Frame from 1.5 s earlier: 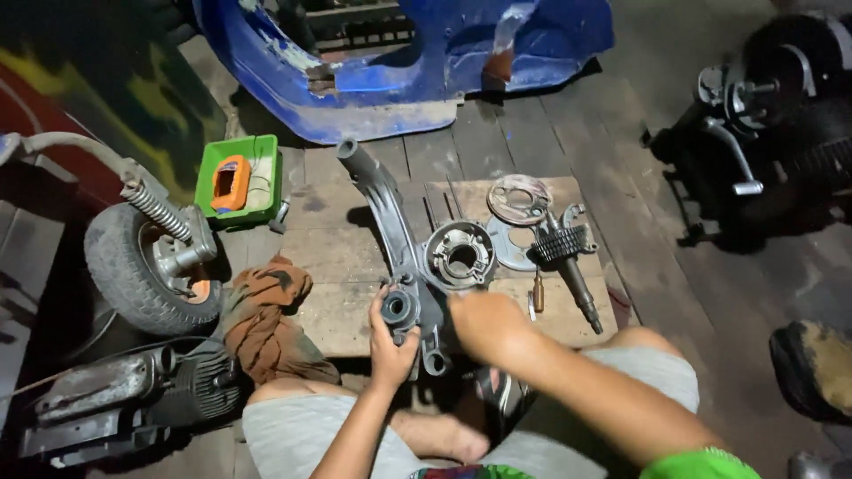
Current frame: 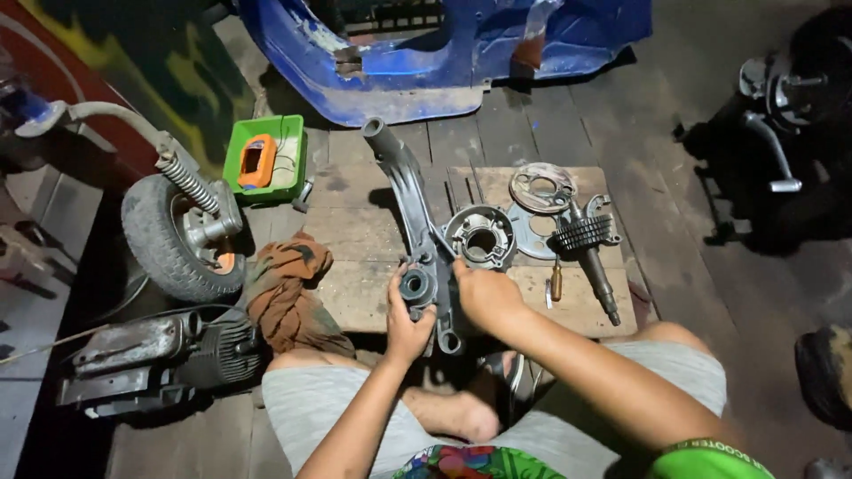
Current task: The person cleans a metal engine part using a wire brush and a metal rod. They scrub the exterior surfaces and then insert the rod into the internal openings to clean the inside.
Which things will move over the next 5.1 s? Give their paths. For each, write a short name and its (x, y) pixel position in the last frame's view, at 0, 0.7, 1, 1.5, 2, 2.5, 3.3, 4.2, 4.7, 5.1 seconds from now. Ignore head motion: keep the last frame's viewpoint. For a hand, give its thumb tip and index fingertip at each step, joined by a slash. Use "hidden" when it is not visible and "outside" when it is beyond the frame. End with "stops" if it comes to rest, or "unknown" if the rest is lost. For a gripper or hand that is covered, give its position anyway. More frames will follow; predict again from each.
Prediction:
thin metal rod: (446, 247) (442, 238) (442, 235) (446, 257) (439, 235) (444, 258) (446, 236) (448, 265) (439, 244) (450, 264)
right hand: (466, 281)/(462, 272) (467, 275)/(459, 260) (468, 273)/(460, 256) (460, 291)/(467, 291) (456, 269)/(456, 262) (468, 294)/(464, 280) (470, 276)/(464, 261) (464, 294)/(461, 284) (456, 285)/(456, 273) (464, 289)/(465, 284)

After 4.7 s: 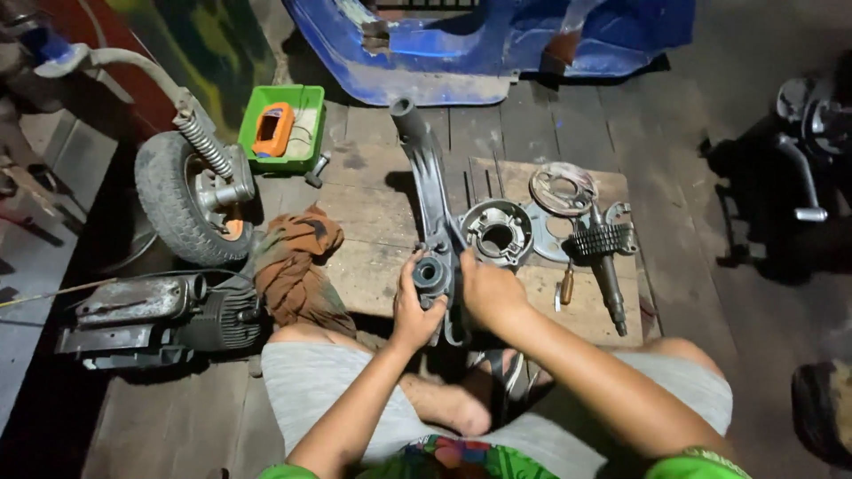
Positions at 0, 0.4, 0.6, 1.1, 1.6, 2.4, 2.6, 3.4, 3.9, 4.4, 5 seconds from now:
thin metal rod: (457, 234) (466, 255) (461, 227) (463, 256) (461, 225) (461, 247) (462, 228) (462, 232) (466, 239) (459, 217) (463, 230)
right hand: (471, 278)/(470, 265) (478, 283)/(478, 278) (480, 267)/(476, 259) (480, 293)/(478, 279) (481, 266)/(476, 248) (480, 288)/(474, 267) (480, 272)/(475, 250) (479, 271)/(475, 253) (480, 287)/(478, 264) (471, 270)/(468, 240) (479, 283)/(476, 247)

